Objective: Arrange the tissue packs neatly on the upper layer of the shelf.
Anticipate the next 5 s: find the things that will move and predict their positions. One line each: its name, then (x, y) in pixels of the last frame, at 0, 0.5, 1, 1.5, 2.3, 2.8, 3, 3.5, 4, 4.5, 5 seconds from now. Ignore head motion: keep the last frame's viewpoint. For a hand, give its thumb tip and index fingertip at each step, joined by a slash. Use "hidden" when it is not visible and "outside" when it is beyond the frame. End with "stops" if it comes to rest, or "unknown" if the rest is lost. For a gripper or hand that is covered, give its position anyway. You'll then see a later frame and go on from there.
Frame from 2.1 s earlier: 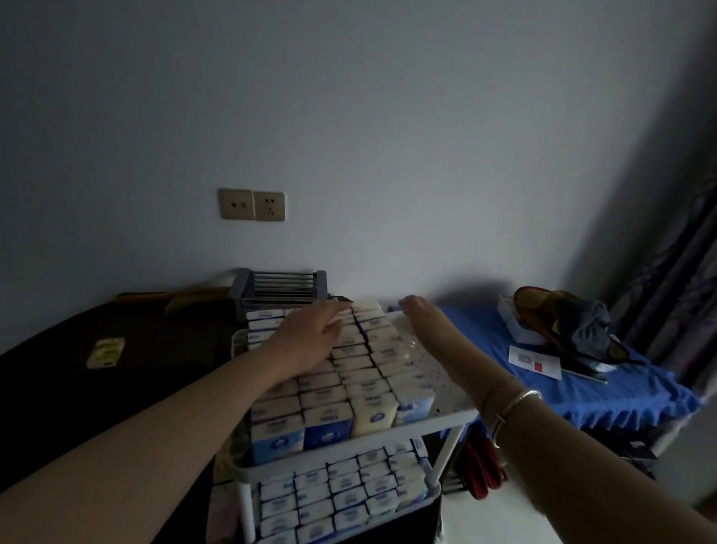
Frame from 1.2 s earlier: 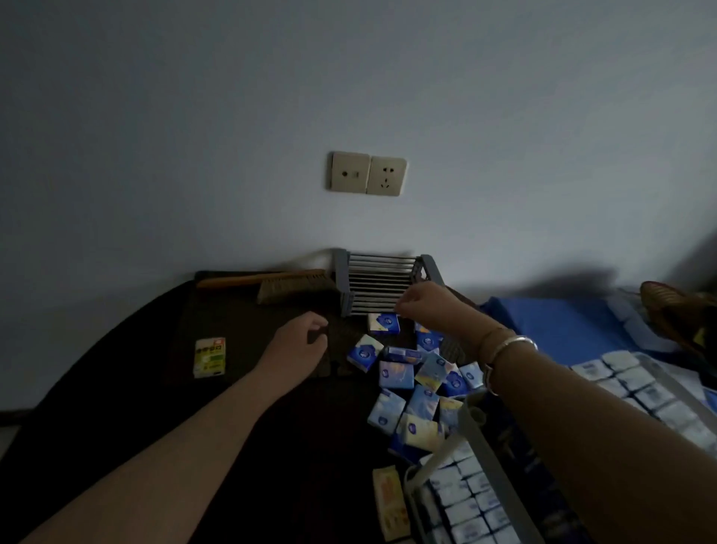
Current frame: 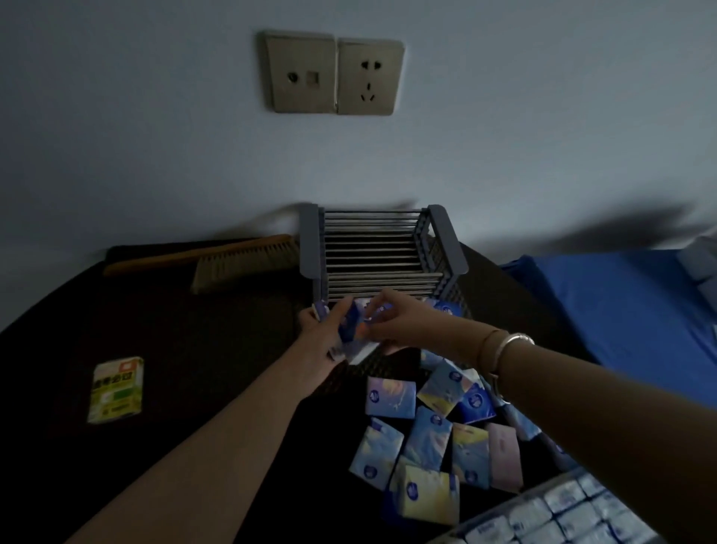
dark blue and cream tissue pack: (328, 329) (345, 347) (362, 348) hidden outside hidden hidden hidden hidden hidden hidden
blue and white tissue pack: (357, 331) (366, 356) (394, 379) hidden outside hidden hidden hidden hidden hidden hidden
light blue and yellow tissue pack: (445, 387) (440, 394) (436, 363) hidden outside hidden hidden hidden hidden hidden hidden
left hand: (349, 304)/(329, 308) (360, 329)/(355, 329) (411, 349)/(386, 323) unknown
right hand: (363, 334)/(365, 319) (443, 395)/(452, 388) (443, 379)/(425, 328) unknown

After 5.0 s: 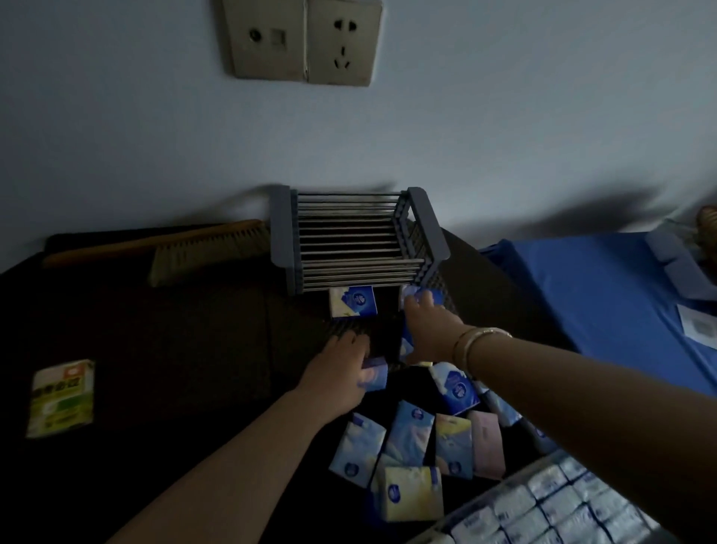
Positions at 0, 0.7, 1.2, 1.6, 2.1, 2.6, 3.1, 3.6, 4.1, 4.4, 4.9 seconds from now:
light blue and pink tissue pack: (372, 376) (371, 314) (358, 310) (351, 302) hidden hidden outside outside outside hidden hidden
dark blue and cream tissue pack: (410, 342) (392, 332) (375, 328) (371, 315) hidden hidden outside outside outside hidden hidden
blue and orange tissue pack: (419, 296) (414, 298) (411, 300) (391, 334) hidden hidden outside outside outside hidden hidden
left hand: (365, 378)/(366, 351) (392, 351)/(367, 296) (383, 331)/(363, 299) (370, 331)/(353, 289) (712, 533)/outside unknown
right hand: (407, 359)/(410, 295) (395, 328)/(380, 323) (417, 316)/(420, 292) (397, 325)/(407, 315) unknown

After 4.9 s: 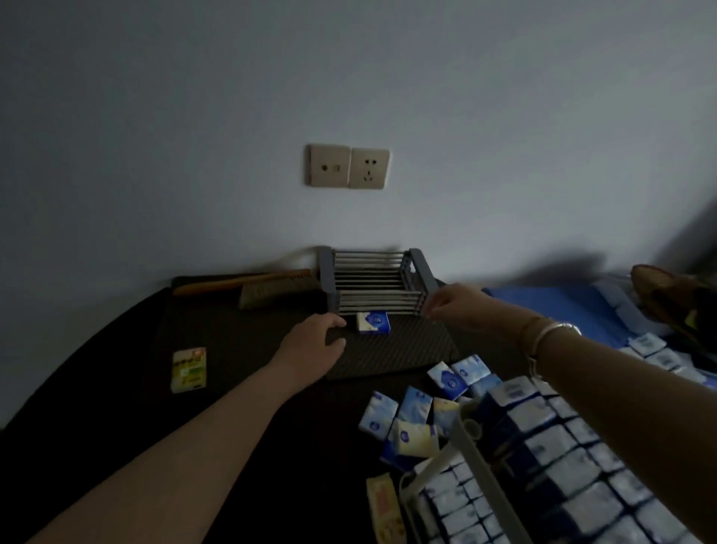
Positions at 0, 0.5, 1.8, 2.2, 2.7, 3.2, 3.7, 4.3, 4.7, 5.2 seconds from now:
light blue tissue pack: (379, 414) (381, 414) (353, 352) (367, 341) (372, 342) (414, 292) (641, 288) outside outside hidden
dark blue and cream tissue pack: (373, 323) (373, 323) (373, 337) (377, 337) (379, 342) (422, 288) (613, 273) outside (714, 446) hidden
dark blue and cream tissue pack: (447, 379) (447, 379) (447, 379) (447, 379) (438, 373) (444, 283) outside outside outside hidden
left hand: (344, 338)/(347, 323) (384, 420)/(373, 391) (367, 334)/(348, 334) (381, 325)/(365, 318) (385, 327)/(376, 319) (442, 306)/(435, 262) (695, 338)/(673, 245) outside/(709, 356) (701, 408)/(660, 354) (685, 394)/(651, 350)
right hand: (428, 314)/(428, 319) (426, 358)/(413, 358) (381, 341)/(379, 320) (404, 350)/(397, 348) (419, 372)/(425, 332) (429, 250)/(437, 285) (692, 301)/(652, 300) outside outside outside

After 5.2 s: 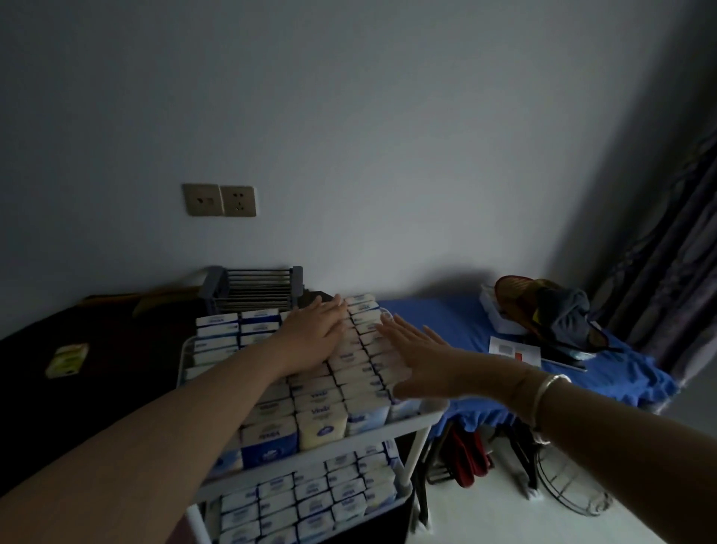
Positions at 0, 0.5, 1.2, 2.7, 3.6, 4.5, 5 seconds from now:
light blue tissue pack: (254, 386) (254, 386) (254, 386) (268, 345) (256, 329) (259, 235) (418, 293)
pale blue tissue pack: (313, 357) (313, 357) (313, 357) (283, 342) (264, 328) (268, 230) (430, 288)
light blue tissue pack: (318, 366) (318, 366) (318, 366) (318, 366) (271, 318) (262, 223) (439, 286)
left hand: (345, 320)/(347, 298) (211, 284)/(220, 280) (204, 346)/(212, 344) (280, 327)/(277, 338) (268, 316)/(265, 319) (256, 224)/(267, 219) (415, 278)/(417, 285)
right hand: (383, 387)/(372, 315) (261, 293)/(264, 272) (257, 318)/(267, 325) (274, 352)/(293, 326) (271, 336)/(285, 314) (269, 243)/(271, 220) (419, 301)/(430, 284)

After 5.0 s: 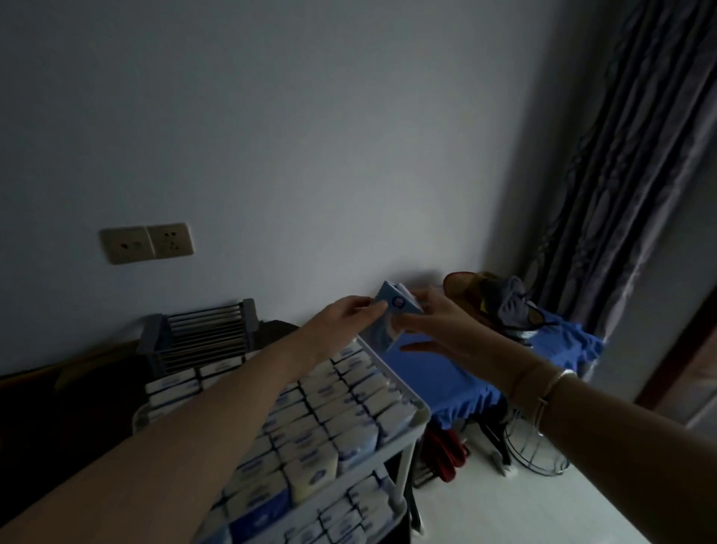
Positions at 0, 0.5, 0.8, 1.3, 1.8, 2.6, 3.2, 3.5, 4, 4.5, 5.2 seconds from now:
white two-tier shelf with tissue packs: (291, 454) (291, 454) (291, 454) (291, 454) (291, 454) (291, 454) (291, 454) (291, 454) (291, 454) (291, 454) (313, 445)
light blue tissue pack: (387, 314) (353, 319) (337, 314) (311, 313) (322, 317) (324, 333) (364, 333) (415, 355) (398, 386) hidden hidden
pale blue tissue pack: (397, 307) (370, 324) (358, 315) (333, 312) (345, 315) (385, 354) (383, 365) hidden hidden hidden hidden
light blue tissue pack: (407, 305) (383, 326) (379, 312) (362, 326) (360, 342) (360, 342) hidden hidden hidden hidden hidden
left hand: (381, 299)/(384, 305) (354, 302)/(359, 316) (340, 301)/(344, 312) (304, 301)/(317, 309) (323, 299)/(327, 312) (326, 314)/(323, 330) (365, 317)/(363, 324) (373, 341)/(378, 355) (362, 360)/(370, 341) (256, 349)/(276, 343) (170, 424)/(180, 426)
right hand: (388, 321)/(395, 302) (384, 313)/(391, 319) (383, 304)/(397, 311) (359, 321)/(373, 315) (374, 289)/(360, 309) (383, 349)/(381, 333) (377, 316)/(378, 325) (420, 340)/(426, 340) (388, 366)/(399, 380) (329, 332)/(326, 330) (181, 375)/(186, 370)

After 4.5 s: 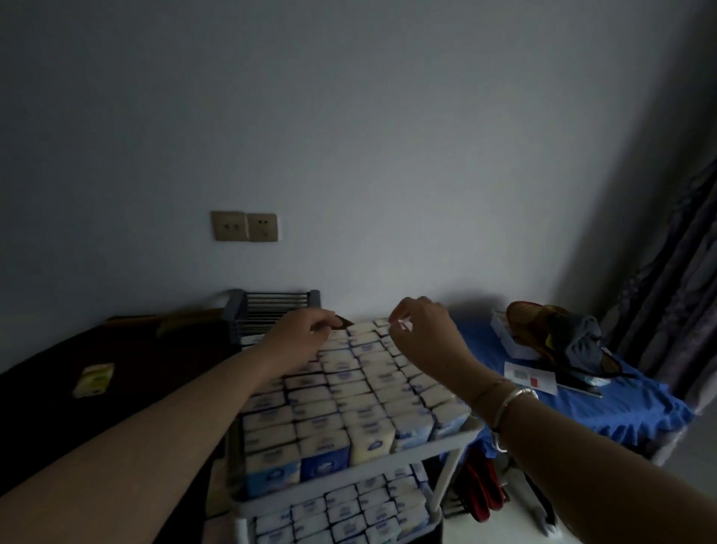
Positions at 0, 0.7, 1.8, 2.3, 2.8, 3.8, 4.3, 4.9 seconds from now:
white two-tier shelf with tissue packs: (347, 432) (347, 425) (139, 434) (154, 419) stops
blue and yellow tissue pack: hidden hidden hidden (284, 387) (278, 402) (312, 370) (222, 296) outside
blue and purple tissue pack: hidden hidden hidden (364, 400) (368, 408) (355, 369) (272, 306) outside
left hand: (328, 326)/(345, 325) (248, 375)/(254, 379) (87, 293)/(103, 287) (327, 312)/(334, 317) (310, 400)/(299, 388) (318, 371)/(306, 360) (224, 297)/(218, 271) outside
right hand: (394, 323)/(391, 321) (264, 336)/(267, 333) (181, 322)/(182, 310) (366, 351)/(352, 343) (363, 408)/(354, 384) (342, 372)/(351, 361) (270, 310)/(274, 298) outside

